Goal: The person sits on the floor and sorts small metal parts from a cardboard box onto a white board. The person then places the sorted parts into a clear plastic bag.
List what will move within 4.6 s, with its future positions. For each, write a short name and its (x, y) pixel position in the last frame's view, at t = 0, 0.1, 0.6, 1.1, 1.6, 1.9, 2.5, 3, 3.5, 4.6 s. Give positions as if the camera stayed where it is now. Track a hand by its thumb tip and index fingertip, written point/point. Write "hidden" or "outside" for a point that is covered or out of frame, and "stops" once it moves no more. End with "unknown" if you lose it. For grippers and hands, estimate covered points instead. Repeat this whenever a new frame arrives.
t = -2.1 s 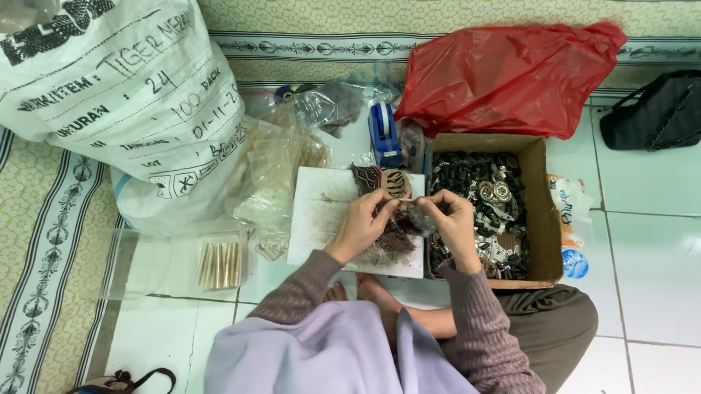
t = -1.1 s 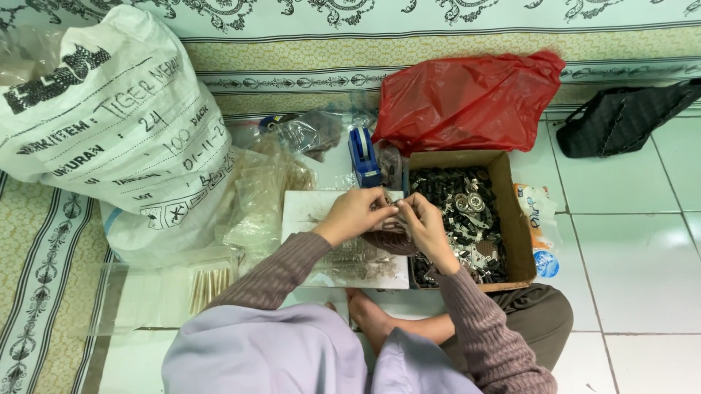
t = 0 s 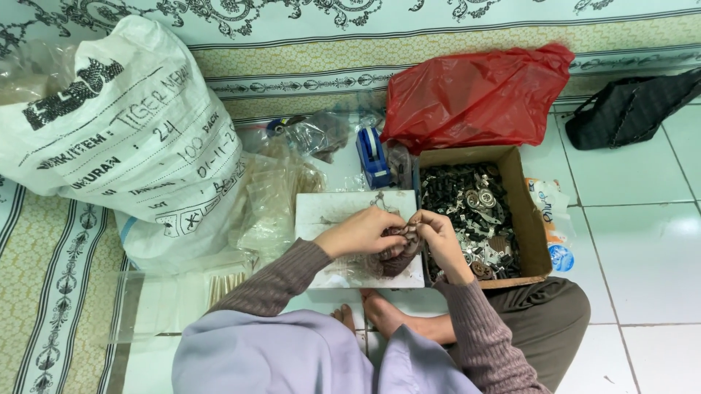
brown patterned cloth: (399, 253) (401, 252) (394, 253) (392, 253) (390, 246) (389, 248) (384, 218) (377, 223) (371, 226) (370, 234)
left hand: (409, 243)/(397, 241) (405, 242)/(394, 239) (401, 235)/(398, 232) (384, 227)/(385, 220) (387, 217)/(388, 214) (395, 219)/(386, 214) (377, 200)/(376, 191) (372, 190)/(351, 203) (371, 190)/(367, 192) (374, 208)/(377, 202)
right hand: (417, 229)/(408, 232) (415, 231)/(404, 235) (421, 230)/(408, 232) (400, 223)/(392, 218) (405, 211)/(404, 226) (402, 202)/(399, 227) (387, 176)/(387, 186) (379, 189)/(378, 193) (376, 200)/(375, 190) (384, 206)/(380, 202)

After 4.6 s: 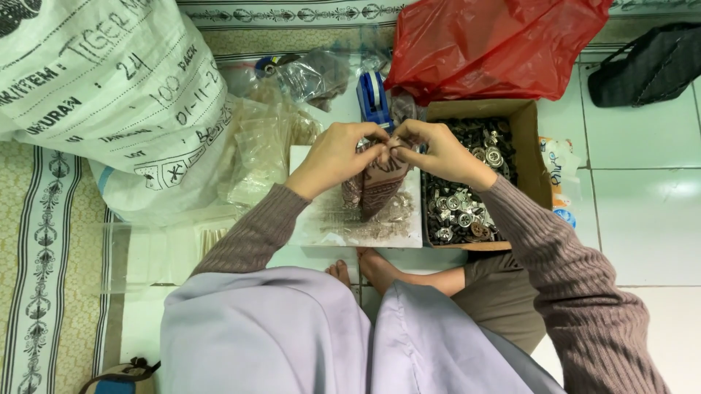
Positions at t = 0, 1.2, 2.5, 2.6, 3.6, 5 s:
left hand: (386, 151)/(389, 145) (400, 154)/(388, 153) (377, 149)/(371, 144) (377, 153)/(366, 153) (379, 147)/(373, 139) (386, 140)/(387, 141)
right hand: (396, 149)/(391, 145) (411, 135)/(403, 153) (390, 132)/(395, 143) (388, 132)/(398, 151) (395, 138)/(389, 133) (400, 144)/(388, 156)

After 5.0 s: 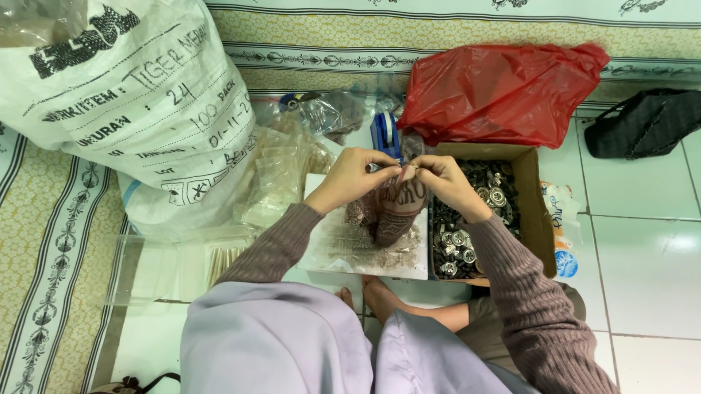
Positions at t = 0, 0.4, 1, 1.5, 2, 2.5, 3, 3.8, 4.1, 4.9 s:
brown patterned cloth: (394, 204) (393, 209) (395, 210) (381, 199) (380, 197) (387, 190) (379, 212) (383, 215) (376, 222) (376, 216)
left hand: (399, 165)/(400, 166) (399, 168)/(387, 172) (389, 182)/(390, 173) (377, 172)/(385, 165) (369, 162)/(374, 155) (381, 157)/(388, 150) (395, 164)/(402, 159) (403, 167)/(422, 161) (396, 162)/(404, 181) (397, 156)/(409, 172)
right hand: (412, 170)/(401, 180) (414, 175)/(400, 183) (404, 179)/(407, 186) (396, 194)/(397, 185) (410, 175)/(403, 163) (460, 154)/(414, 153) (420, 178)/(393, 169) (436, 176)/(403, 166) (430, 180)/(397, 171) (434, 178)/(395, 169)

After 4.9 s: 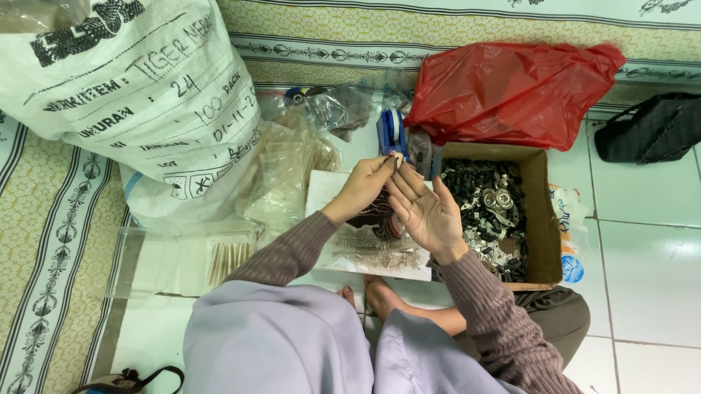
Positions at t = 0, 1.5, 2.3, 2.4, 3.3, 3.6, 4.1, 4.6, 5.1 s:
brown patterned cloth: (380, 214) (394, 213) (403, 205) (400, 202) (392, 209) (397, 211) (392, 199) (395, 197) (395, 222)
left hand: (403, 154)/(415, 171) (404, 182)/(400, 185) (398, 184)/(371, 193) (400, 186)/(372, 194) (375, 211)/(378, 209) (384, 216)/(380, 225) (363, 202)/(360, 197) (387, 220)/(401, 180) (398, 188)/(391, 195)
right hand: (440, 177)/(400, 167) (413, 170)/(404, 169) (432, 166)/(429, 174) (422, 177)/(422, 165) (394, 199)/(390, 209) (400, 204)/(404, 214) (440, 192)/(440, 186) (403, 196)/(399, 200) (414, 194)/(419, 217)

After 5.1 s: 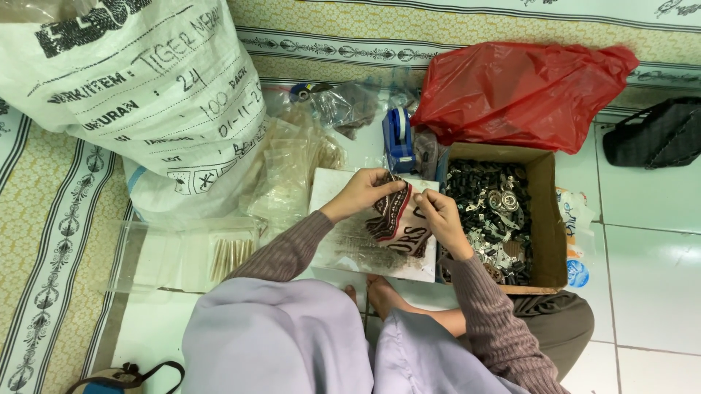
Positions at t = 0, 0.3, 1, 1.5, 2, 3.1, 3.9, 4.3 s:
brown patterned cloth: (399, 220) (391, 216) (390, 227) (388, 204) (368, 162) (353, 158) stops
left hand: (403, 186)/(396, 193) (404, 181)/(395, 197) (403, 202)/(385, 208) (371, 245)/(379, 221) (363, 174)/(356, 159) (459, 261)/(460, 244) (441, 267)/(451, 249) (452, 253)/(454, 241)
right hand: (419, 192)/(423, 216) (415, 197)/(419, 217) (412, 206)/(399, 207) (386, 252)/(384, 220) (379, 166)/(377, 155) (465, 256)/(493, 239) (463, 268)/(472, 252) (471, 264)/(474, 255)

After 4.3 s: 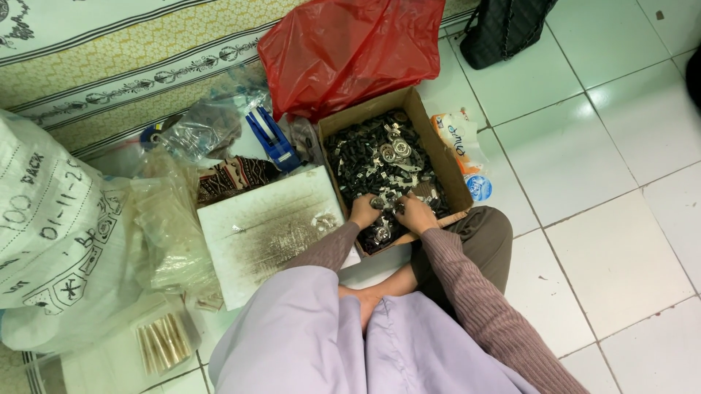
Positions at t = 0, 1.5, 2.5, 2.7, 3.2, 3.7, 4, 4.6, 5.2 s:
left hand: (380, 211)/(379, 200) (377, 211)/(373, 206) (375, 208)/(369, 192) (384, 209)/(375, 185) (382, 228)/(381, 215) (386, 215)/(381, 185) (376, 209)/(379, 194) (383, 216)/(385, 201) (343, 193)/(348, 188)
right hand: (398, 214)/(397, 205) (392, 227)/(396, 193) (391, 218)/(393, 196) (392, 217)/(389, 211) (392, 225)/(386, 210) (402, 202)/(408, 179) (401, 217)/(395, 192) (409, 201)/(403, 190) (358, 190)/(354, 186)

